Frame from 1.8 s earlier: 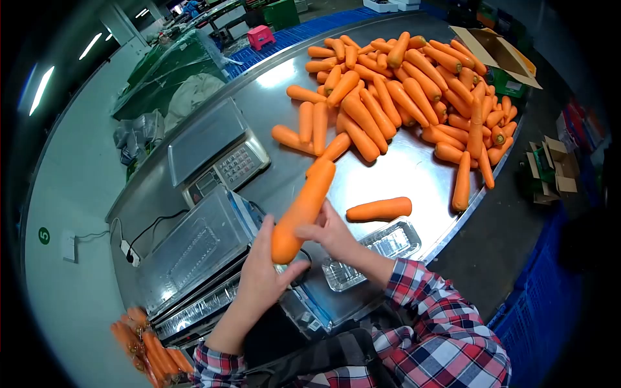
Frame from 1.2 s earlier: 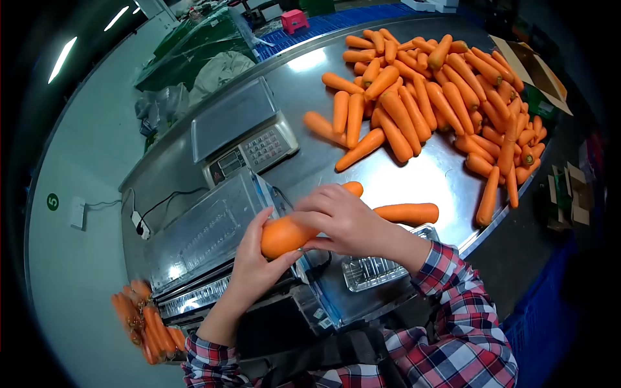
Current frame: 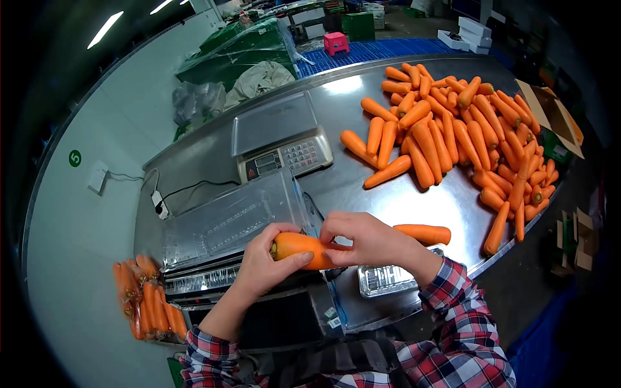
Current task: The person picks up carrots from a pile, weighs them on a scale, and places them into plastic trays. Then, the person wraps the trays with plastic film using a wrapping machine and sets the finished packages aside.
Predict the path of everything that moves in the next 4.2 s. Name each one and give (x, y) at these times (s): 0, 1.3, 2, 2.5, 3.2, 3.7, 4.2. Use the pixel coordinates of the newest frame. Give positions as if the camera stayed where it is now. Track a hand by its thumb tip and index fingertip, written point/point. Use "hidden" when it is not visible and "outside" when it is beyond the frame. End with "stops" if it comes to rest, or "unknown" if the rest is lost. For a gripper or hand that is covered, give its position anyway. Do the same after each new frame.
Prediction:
large thick carrot: (315, 252) (309, 250) (226, 228) (215, 241) (215, 243) (214, 245) (205, 272)
tapered carrot: (420, 163) (420, 163) (420, 166) (392, 159) (236, 220) (229, 223) (238, 235)
left hand: (310, 256)/(296, 233) (290, 264)/(280, 229) (215, 254)/(207, 225) (201, 253)/(192, 233) (203, 256)/(195, 237) (203, 257)/(196, 238) (197, 286)/(184, 259)
right hand: (329, 253)/(332, 243) (380, 228)/(381, 238) (430, 181)/(435, 178) (396, 181)/(399, 177) (252, 227)/(245, 202) (246, 231)/(241, 203) (222, 278)/(234, 260)

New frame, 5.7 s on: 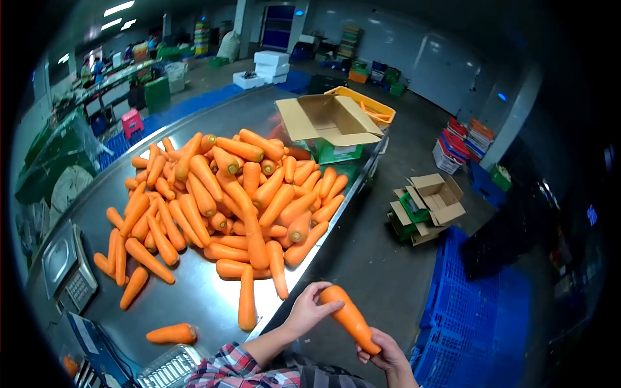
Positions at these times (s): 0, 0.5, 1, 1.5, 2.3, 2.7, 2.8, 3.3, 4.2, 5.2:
large thick carrot: (349, 318) (333, 232) (396, 130) (385, 111) hidden hidden hidden hidden hidden hidden
stout carrot: (172, 335) (172, 335) (172, 335) (172, 335) (172, 335) (172, 335) (172, 335) (167, 331) (53, 269) (58, 250)
left hand: (341, 303)/(333, 286) (298, 248)/(291, 233) (308, 183)/(306, 181) (337, 136)/(334, 139) (345, 230)/(337, 229) (384, 378)/(377, 378) (381, 387)/outside outside unknown
right hand: (373, 336)/(357, 334) (362, 234)/(346, 240) (400, 134)/(395, 136) (384, 110)/(384, 112) (315, 105)/(307, 105) (206, 290)/(212, 292) (190, 312)/(193, 310) (169, 324)/(175, 324) (53, 279)/(58, 268) (57, 262)/(59, 244)

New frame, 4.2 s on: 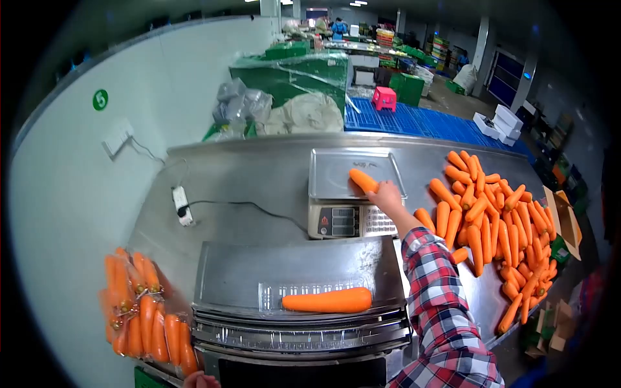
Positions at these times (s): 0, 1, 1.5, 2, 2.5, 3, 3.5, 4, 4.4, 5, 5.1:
tapered carrot: (328, 301) (328, 301) (328, 301) (323, 296) (334, 294) (292, 296) stops
stout carrot: (366, 182) (387, 172) (370, 190) (256, 268) (309, 278) (268, 280) stops
sheet of cling film: hidden hidden hidden hidden hidden hidden (290, 336) (276, 340) (223, 312) outside outside
left hand: (198, 378)/(202, 373) (201, 369)/(199, 360) (254, 355)/(251, 342) (266, 311)/(247, 268) (294, 298)/(295, 269) (251, 299)/(246, 269) (206, 324)/(197, 323) (196, 316)/(197, 326) (138, 286)/(143, 298) outside outside
right hand: (367, 192)/(379, 187) (387, 184)/(399, 172) (389, 207)/(384, 201) (347, 305)/(342, 280) (367, 295)/(376, 268) (325, 298)/(329, 278) (378, 326)/(389, 323) (374, 327)/(374, 335) (413, 291)/(415, 304) outside outside

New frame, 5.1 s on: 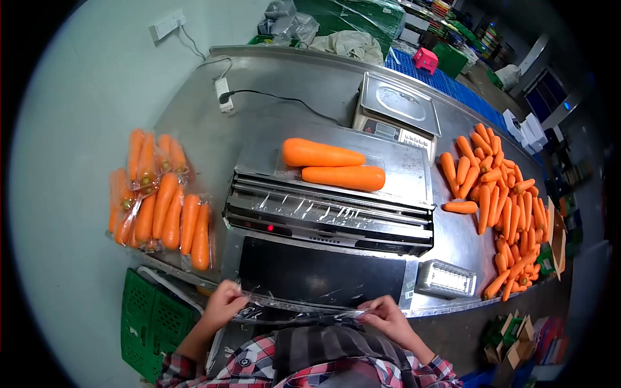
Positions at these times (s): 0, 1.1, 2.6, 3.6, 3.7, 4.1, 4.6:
tapered carrot: (343, 177) (336, 177) (346, 176) (345, 177) (345, 176) (331, 264) (319, 308)
stout carrot: (321, 154) (318, 150) (328, 156) (327, 156) (327, 156) (310, 242) (282, 306)
clear plastic tray: (331, 168) (331, 168) (331, 168) (334, 170) (333, 170) (316, 255) (297, 306)
sheet of cling film: hidden hidden (334, 213) (336, 164) (335, 166) (321, 251) (313, 299)
left hand: (243, 297)/(235, 301) (237, 326)/(232, 319) (268, 188)/(260, 197) (287, 137)/(282, 146) (284, 142)/(278, 152) (255, 224)/(247, 235) (238, 298)/(240, 308)
right hand: (369, 313)/(372, 310) (341, 158)/(331, 135) (400, 218)/(402, 224) (389, 170)/(387, 177) (389, 170)/(388, 178) (383, 251)/(382, 259) (391, 249)/(389, 251)

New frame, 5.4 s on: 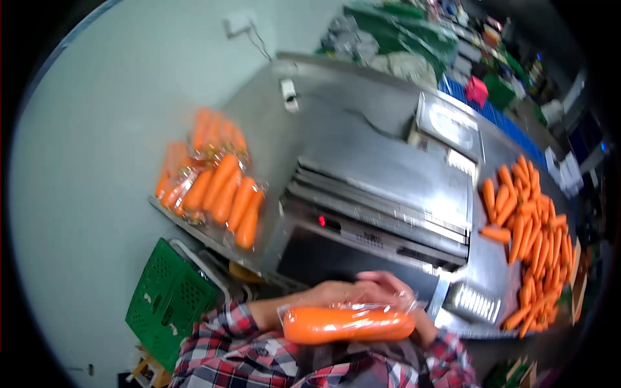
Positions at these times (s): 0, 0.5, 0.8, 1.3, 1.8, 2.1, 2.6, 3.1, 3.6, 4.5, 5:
tapered carrot: (364, 333) (320, 302) (201, 140) hidden hidden hidden hidden hidden hidden hidden hidden
stout carrot: (344, 323) (292, 279) (178, 151) hidden hidden hidden hidden hidden hidden hidden hidden
long carrot: (506, 210) (506, 210) (506, 210) (506, 210) (506, 210) (506, 210) (508, 209) (504, 200) (503, 210) (455, 192) (428, 182)
clear plastic tray: (347, 318) (304, 291) (190, 150) hidden hidden hidden hidden hidden hidden hidden hidden
clear plastic tray: hidden hidden hidden (478, 302) (484, 300) (484, 238) (417, 186) (416, 191) stops
sheet of cling film: (347, 316) (304, 288) (191, 153) hidden hidden hidden hidden hidden hidden hidden hidden
left hand: (367, 285)/(393, 293) (244, 251)/(266, 260) (155, 183)/(168, 173) (237, 149)/(236, 147) (308, 153)/(304, 140) (479, 253)/(488, 246) (399, 205)/(402, 195) (461, 189)/(467, 173) (504, 213)/(513, 201) unknown
right hand: (415, 272)/(378, 269) (373, 250)/(355, 249) (395, 251)/(380, 253) (462, 309)/(464, 302) (476, 309)/(483, 309) (487, 263)/(491, 256) (502, 218)/(511, 217) (509, 224)/(515, 208) (514, 231)/(523, 207) unknown

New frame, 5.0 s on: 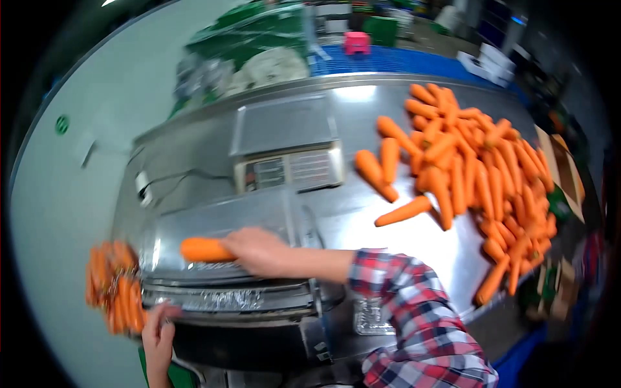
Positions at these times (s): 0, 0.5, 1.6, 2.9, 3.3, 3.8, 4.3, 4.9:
long carrot: (215, 250) (221, 262) (223, 257) (186, 265) (184, 264) (177, 266) stops
slender carrot: (404, 211) (404, 211) (371, 200) (194, 244) (186, 248) (183, 249) stops
clear plastic tray: (228, 254) (228, 254) (228, 254) (193, 255) (187, 256) (179, 259) stops
sheet of cling film: hidden hidden hidden hidden hidden (190, 294) (130, 277) (189, 253)
left hand: (171, 323)/(170, 303) (200, 273)/(189, 249) (161, 365)/(173, 367) (161, 273)/(159, 252) (159, 269)/(154, 248) (154, 296)/(151, 298) (95, 259)/(97, 271) (155, 241)/(158, 239)
right hand: (240, 261)/(227, 244) (380, 158)/(394, 155) (387, 237)/(385, 210) (228, 255)/(223, 229) (231, 266)/(222, 243) (253, 298)/(266, 299) (218, 269)/(225, 287) (224, 235)/(230, 239)

